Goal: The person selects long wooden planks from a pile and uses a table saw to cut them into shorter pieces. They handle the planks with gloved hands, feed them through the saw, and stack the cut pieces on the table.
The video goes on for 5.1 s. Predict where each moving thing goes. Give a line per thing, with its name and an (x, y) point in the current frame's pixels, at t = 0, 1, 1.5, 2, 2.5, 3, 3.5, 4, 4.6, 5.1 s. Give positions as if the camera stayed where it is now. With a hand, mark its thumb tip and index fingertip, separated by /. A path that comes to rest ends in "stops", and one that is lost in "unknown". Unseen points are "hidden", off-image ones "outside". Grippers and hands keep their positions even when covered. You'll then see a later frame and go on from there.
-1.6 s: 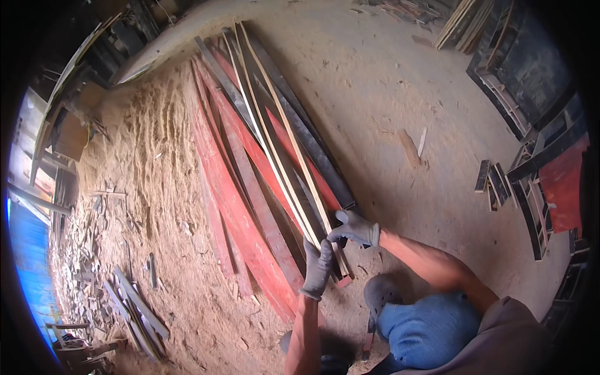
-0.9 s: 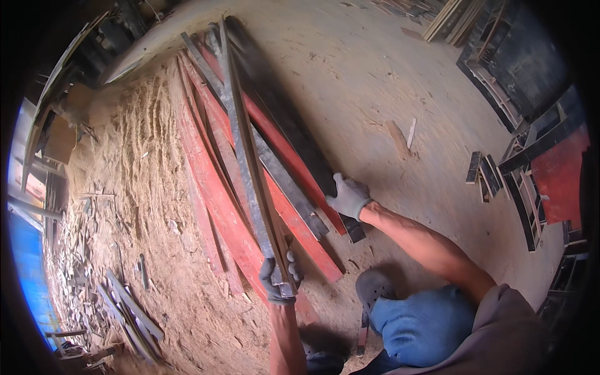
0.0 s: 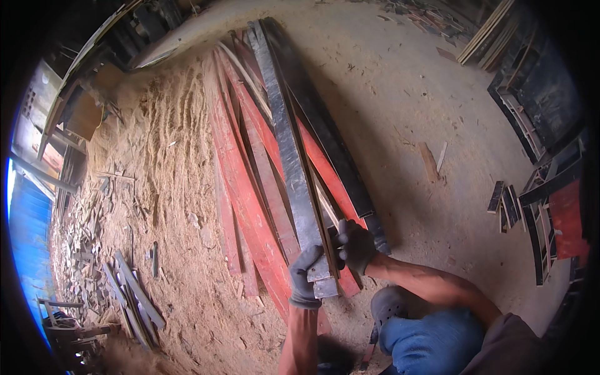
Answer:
bundle of long black-faced planks: (292, 159) (292, 158) (212, 165) hidden hidden hidden hidden hidden hidden hidden
left hand: (310, 248)/(333, 232) (333, 244)/(324, 234) outside unknown
right hand: (336, 245)/(337, 235) (324, 226)/(313, 239) (256, 235)/(244, 260) unknown

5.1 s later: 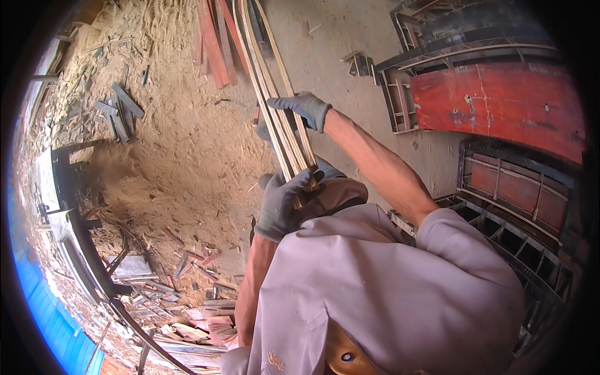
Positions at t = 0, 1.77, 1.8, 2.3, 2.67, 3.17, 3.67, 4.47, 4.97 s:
bundle of long black-faced planks: (276, 98) (321, 79) (323, 82) (324, 77) (317, 75) (195, 40) (75, 219) (71, 263) (75, 253)
left hand: (313, 179)/(314, 170) (302, 83)/(309, 99) (302, 76)/(312, 92) (328, 78)/(330, 79) (331, 79)/(333, 81) (238, 44)/(241, 50) (70, 194)/(76, 189) (68, 257)/(71, 250) (82, 262)/(85, 271)
right hand: (269, 102)/(270, 111) (374, 194)/(391, 152) (375, 203)/(393, 161) (385, 206)/(398, 171) (391, 213)/(404, 184) (366, 157)/(373, 133) (185, 105)/(161, 87) (43, 189)/(36, 199) (67, 221)/(65, 226)

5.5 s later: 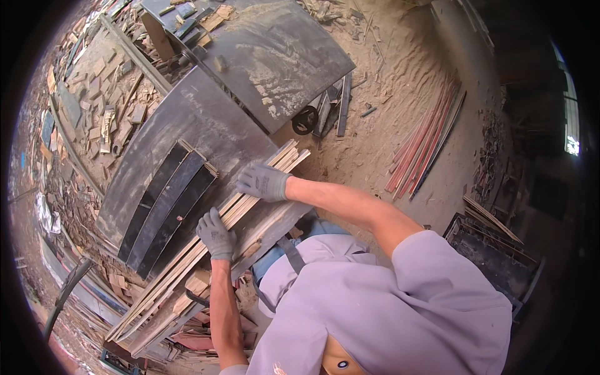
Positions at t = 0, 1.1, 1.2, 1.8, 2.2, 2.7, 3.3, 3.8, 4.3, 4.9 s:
bundle of long black-faced planks: (217, 225) (218, 213) (219, 213) (215, 212) (216, 210) (213, 205) (209, 241) (234, 265) (149, 314) outside
sliding metal saw table: (192, 169) (180, 158) (179, 158) (179, 153) (176, 150) (174, 149) (180, 174) (188, 181) stops
left hand: (229, 230)/(213, 207) (225, 220)/(211, 206) (224, 219)/(211, 206) (221, 214)/(210, 204) (220, 213)/(208, 203) (218, 209)/(206, 202) (243, 230)/(208, 232) (218, 260)/(228, 239) outside outside
right hand: (257, 193)/(243, 187) (253, 191)/(240, 179) (253, 191)/(240, 179) (252, 187)/(241, 175) (250, 188)/(239, 175) (247, 185)/(235, 173) (282, 178)/(272, 170) (431, 156)/(437, 123) (386, 252)/(392, 233) (320, 374)/(287, 358)

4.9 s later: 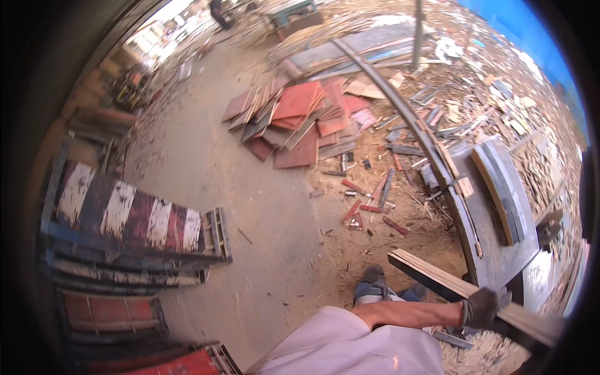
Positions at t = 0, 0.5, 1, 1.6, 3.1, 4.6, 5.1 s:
bundle of long black-faced planks: (506, 317) (496, 308) (511, 287) (493, 288) (484, 287) (488, 279) (486, 281)
left hand: (502, 328)/(505, 298) (501, 340)/(507, 319) (527, 279)/(528, 262) (498, 254)/(502, 245) (490, 246)/(493, 243) (481, 252)/(495, 245) (493, 254)/(499, 244)
right hand: (470, 286)/(485, 270) (505, 296)/(505, 291) (514, 356)/(512, 351) (506, 356)/(506, 351) (491, 353)/(486, 345) (496, 352)/(494, 348) (497, 346)/(494, 344)

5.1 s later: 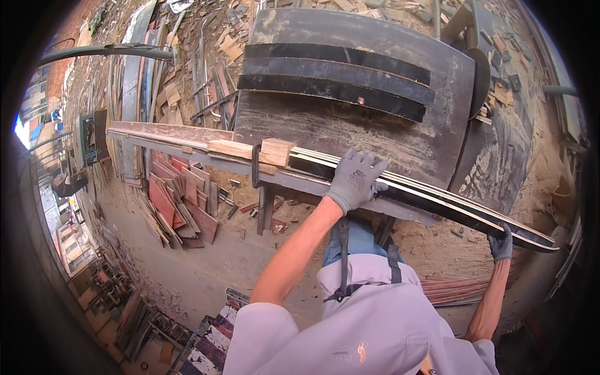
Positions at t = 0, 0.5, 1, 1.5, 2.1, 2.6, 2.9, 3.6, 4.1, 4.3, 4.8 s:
bundle of long black-faced planks: (417, 195) (417, 197) (440, 206) (429, 200) (471, 208) (482, 204) (462, 200) (462, 200) (445, 197) (446, 189) (435, 189)
single long black-faced plank: hidden hidden hidden hidden hidden (502, 232) (531, 220) (465, 300) (466, 232) (464, 251) (454, 210)
left hand: (383, 186)/(383, 162) (373, 177)/(373, 166) (367, 171)/(369, 166) (366, 169)/(366, 165) (358, 160)/(350, 155) (354, 156)/(348, 152) (353, 160)/(355, 146) (363, 155)/(368, 149) (335, 140)/(368, 148) (350, 139)/(362, 138) (346, 144)/(344, 127)
right hand: (504, 225)/(500, 219) (499, 216)/(489, 225) (485, 226)/(490, 204) (486, 225)/(487, 211) (482, 203)/(487, 192) (516, 243)/(518, 240) unknown

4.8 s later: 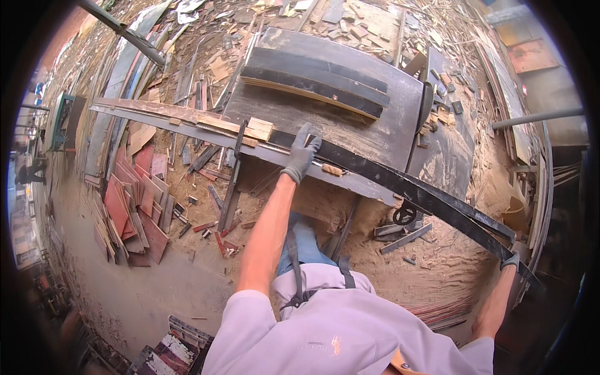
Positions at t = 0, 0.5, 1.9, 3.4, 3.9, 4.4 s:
bundle of long black-faced planks: (394, 176) (385, 183) (401, 197) (396, 182) (406, 177) (404, 174)
single long black-faced plank: (412, 192) (390, 180) hidden hidden hidden hidden
sliding metal saw table: (328, 103) (328, 103) (338, 112) (344, 102) (350, 96) (348, 93)
left hand: (317, 137)/(316, 126) (336, 153)/(334, 141) (327, 152)/(324, 148) (333, 143)/(334, 138) (336, 137)/(335, 134) (337, 136)/(334, 133)
right hand: (522, 231)/(514, 230) (498, 229)/(490, 230) (439, 212)/(439, 202) (435, 202)/(435, 187) (433, 194)/(435, 182) (432, 193)/(435, 180)

